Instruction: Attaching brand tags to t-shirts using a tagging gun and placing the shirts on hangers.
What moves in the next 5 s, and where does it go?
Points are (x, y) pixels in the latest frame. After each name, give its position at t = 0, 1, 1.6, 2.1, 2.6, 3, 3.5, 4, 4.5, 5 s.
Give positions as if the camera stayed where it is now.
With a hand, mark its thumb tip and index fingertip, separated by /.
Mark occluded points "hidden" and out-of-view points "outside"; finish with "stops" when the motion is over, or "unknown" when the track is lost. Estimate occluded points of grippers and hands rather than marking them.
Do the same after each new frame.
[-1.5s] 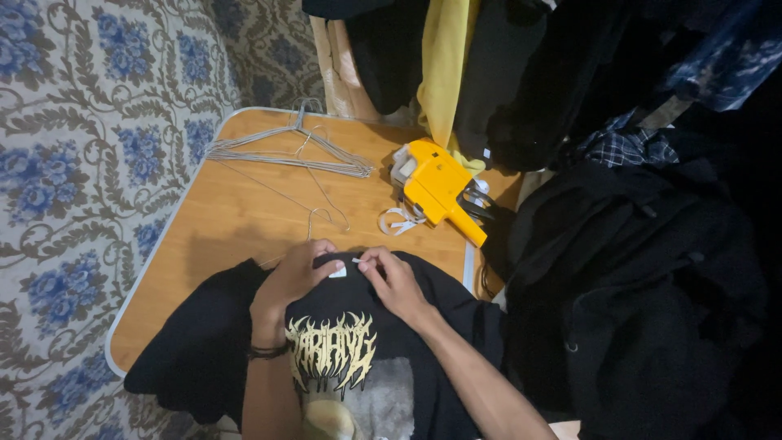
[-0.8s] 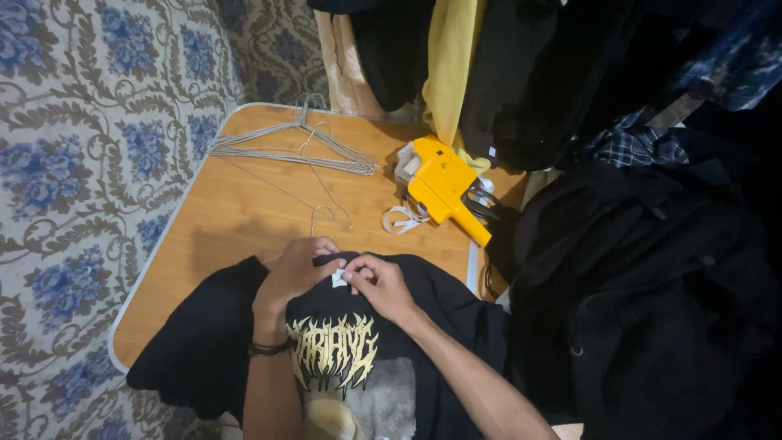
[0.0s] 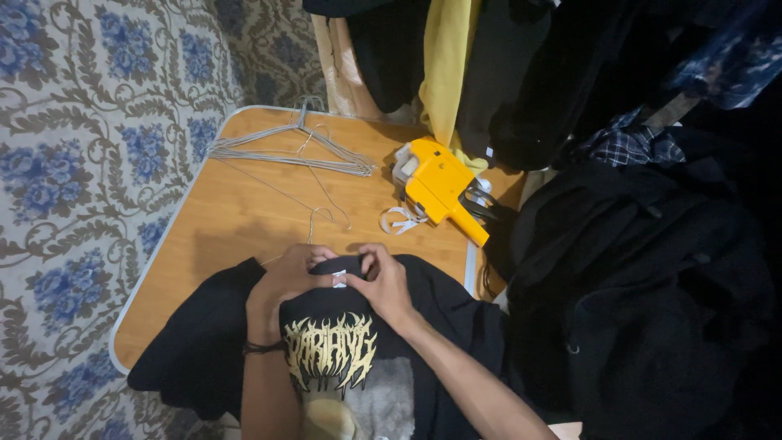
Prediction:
wire hanger: (298, 183) (298, 183) (298, 183) (299, 172) (306, 162) (293, 168) (280, 172) (290, 196) (307, 193) (312, 219)
small white label sticker: (340, 280) (333, 276) (330, 279) (328, 276) stops
left hand: (336, 284)/(340, 269) (331, 278)/(333, 264) (331, 276)/(326, 267) (331, 275)/(327, 267) (328, 275)/(326, 264) (330, 274)/(327, 263) (330, 272)/(327, 265) (327, 269)/(329, 258) (295, 231)/(309, 205) (302, 228)/(307, 226)
right hand: (345, 276)/(355, 250) (349, 275)/(350, 258) (341, 211)/(346, 212) (359, 210)/(364, 194) (365, 192)/(368, 188) (353, 193)/(355, 191) (341, 200)/(339, 202) (374, 224)/(360, 220) (396, 237)/(385, 232) (382, 244)/(371, 237)

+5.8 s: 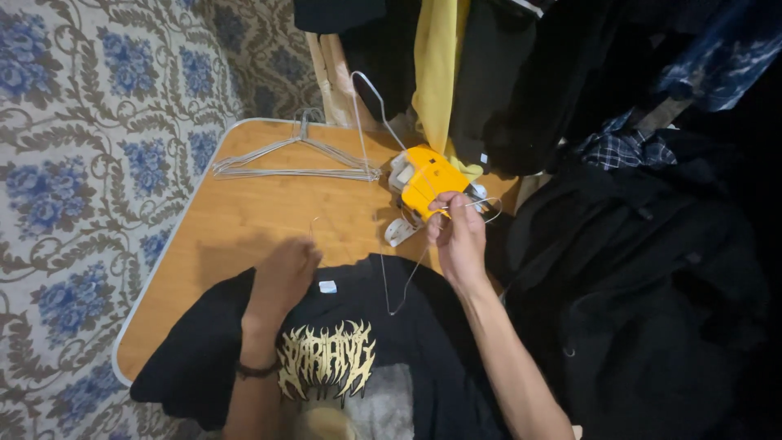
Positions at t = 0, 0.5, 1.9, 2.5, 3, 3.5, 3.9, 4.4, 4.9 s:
black t-shirt with gold logo: (326, 358) (318, 352) (310, 359) (328, 353) (324, 355) (320, 363) (313, 368) (330, 371) (340, 357)
wire hanger: (403, 202) (402, 189) (363, 257) (375, 261) (369, 268) (338, 272) (309, 272) (310, 265) (321, 238)
left hand: (318, 254)/(311, 250) (310, 276)/(298, 274) (266, 286)/(259, 280) (231, 301)/(238, 288) (236, 282)/(239, 283) (282, 301)/(281, 295) (243, 284)/(240, 284) (226, 297)/(221, 292) (218, 275)/(207, 277)
right hand: (458, 199)/(440, 201) (448, 173)/(429, 175) (366, 204)/(361, 221) (376, 231)/(372, 239) (363, 243)/(366, 253) (327, 230)/(327, 238) (342, 252)/(337, 235) (421, 255)/(419, 251) (432, 228)/(439, 221)

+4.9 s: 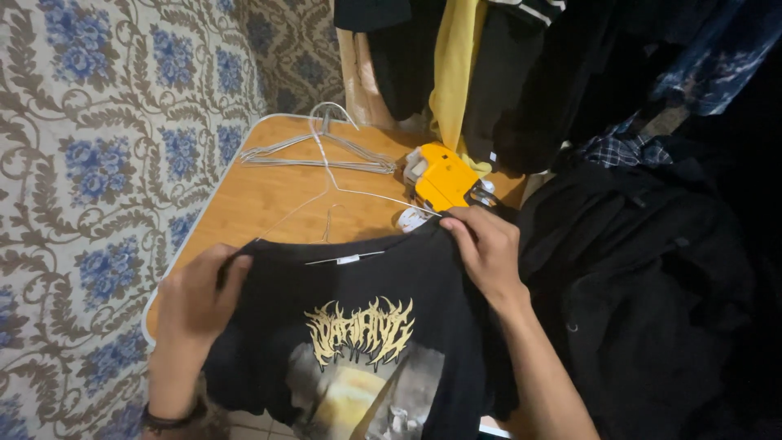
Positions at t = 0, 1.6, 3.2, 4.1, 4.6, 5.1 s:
black t-shirt with gold logo: (359, 332) (366, 329) (282, 398) (306, 352) (309, 352) (317, 356)
wire hanger: (341, 226) (345, 252) (238, 319) (321, 264) stops
left hand: (242, 256)/(231, 258) (257, 278)/(239, 284) (53, 303)/(65, 300) (226, 260)/(222, 261) (230, 263)/(221, 267) (275, 265)/(269, 254)
right hand: (445, 221)/(452, 215) (455, 257)/(459, 251) outside/(499, 416) (451, 336)/(450, 333) (474, 313)/(477, 307) (452, 331)/(461, 310)

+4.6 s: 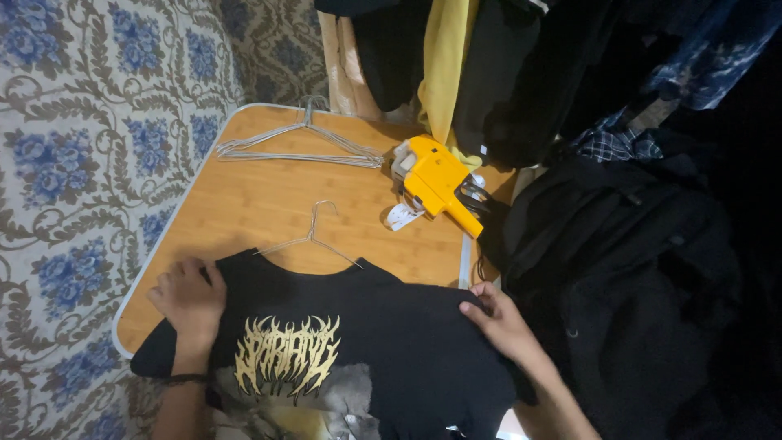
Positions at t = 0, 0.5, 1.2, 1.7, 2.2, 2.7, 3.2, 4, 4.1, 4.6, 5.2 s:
black long-sleeve shirt with white print: hidden hidden (701, 381) (700, 374) (686, 366) (686, 343) (711, 349) (685, 350) (689, 342) (761, 271) (670, 296)
left hand: (208, 262)/(198, 266) (253, 264)/(246, 253) (553, 312)/(558, 286) (587, 307)/(591, 281) (578, 301)/(571, 286) (574, 294)/(566, 282) (651, 304)/(632, 237) (694, 281)/(712, 261) (703, 270)/(703, 259) (569, 132)/(563, 125) (522, 119)/(510, 113)
right hand: (461, 307)/(464, 300) (438, 327)/(447, 305) (598, 327)/(610, 312) (609, 311)/(619, 293) (685, 275)/(708, 265) (764, 239)/(768, 247) (648, 180)/(652, 164) (757, 317)/(770, 314) (770, 307)/(773, 300) (653, 313)/(725, 257) outside/(750, 265)

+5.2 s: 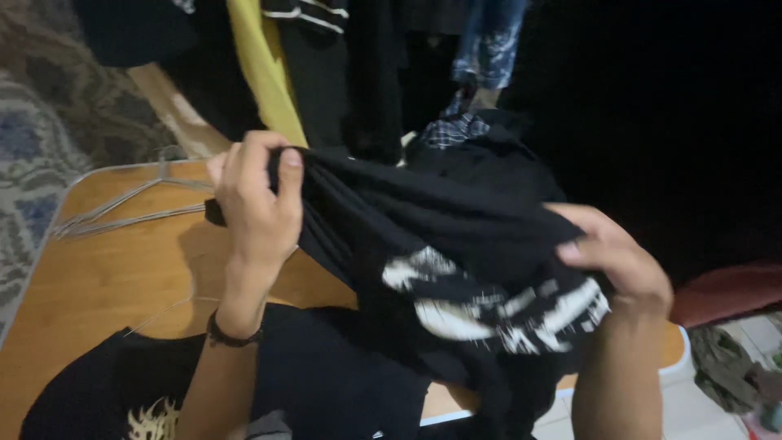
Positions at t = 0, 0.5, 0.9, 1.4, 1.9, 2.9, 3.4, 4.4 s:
black long-sleeve shirt with white print: (446, 275) (354, 338) (343, 352) (308, 359) (311, 357) (297, 351) (366, 332) (261, 355)
left hand: (300, 150)/(289, 148) (328, 201)/(319, 209) (317, 313)/(278, 296) (248, 267)/(260, 256) (239, 277)/(232, 256) (217, 197)/(244, 170) (330, 262)/(327, 217) (57, 196)/(75, 177)
right hand: (574, 250)/(535, 219) (340, 439)/(301, 392) (370, 319)/(381, 271) (362, 326)/(368, 287) (381, 254)/(367, 243) (362, 222)/(375, 175) (399, 200)/(385, 190) (332, 213)/(329, 204)

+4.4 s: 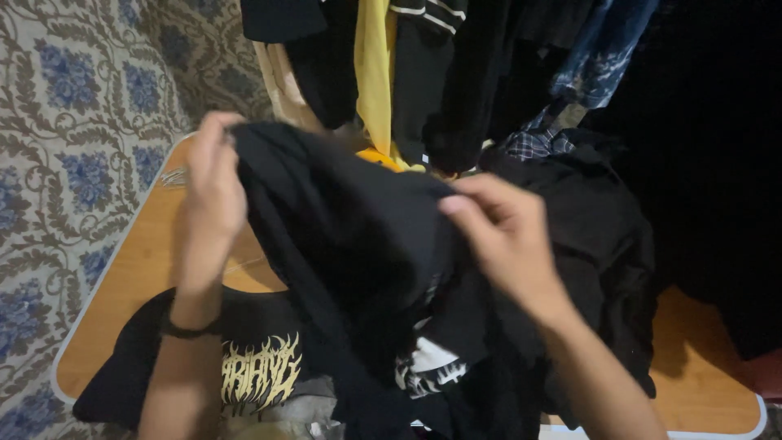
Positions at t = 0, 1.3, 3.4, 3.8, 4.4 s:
black long-sleeve shirt with white print: (397, 299) (395, 340) (346, 314) (338, 322) (317, 349)
left hand: (233, 142)/(246, 129) (330, 269)/(322, 234) outside/(16, 282) unknown
right hand: (452, 198)/(448, 190) (380, 267)/(357, 232) (482, 263)/(463, 248) (558, 195)/(540, 167) (423, 251)/(433, 238)

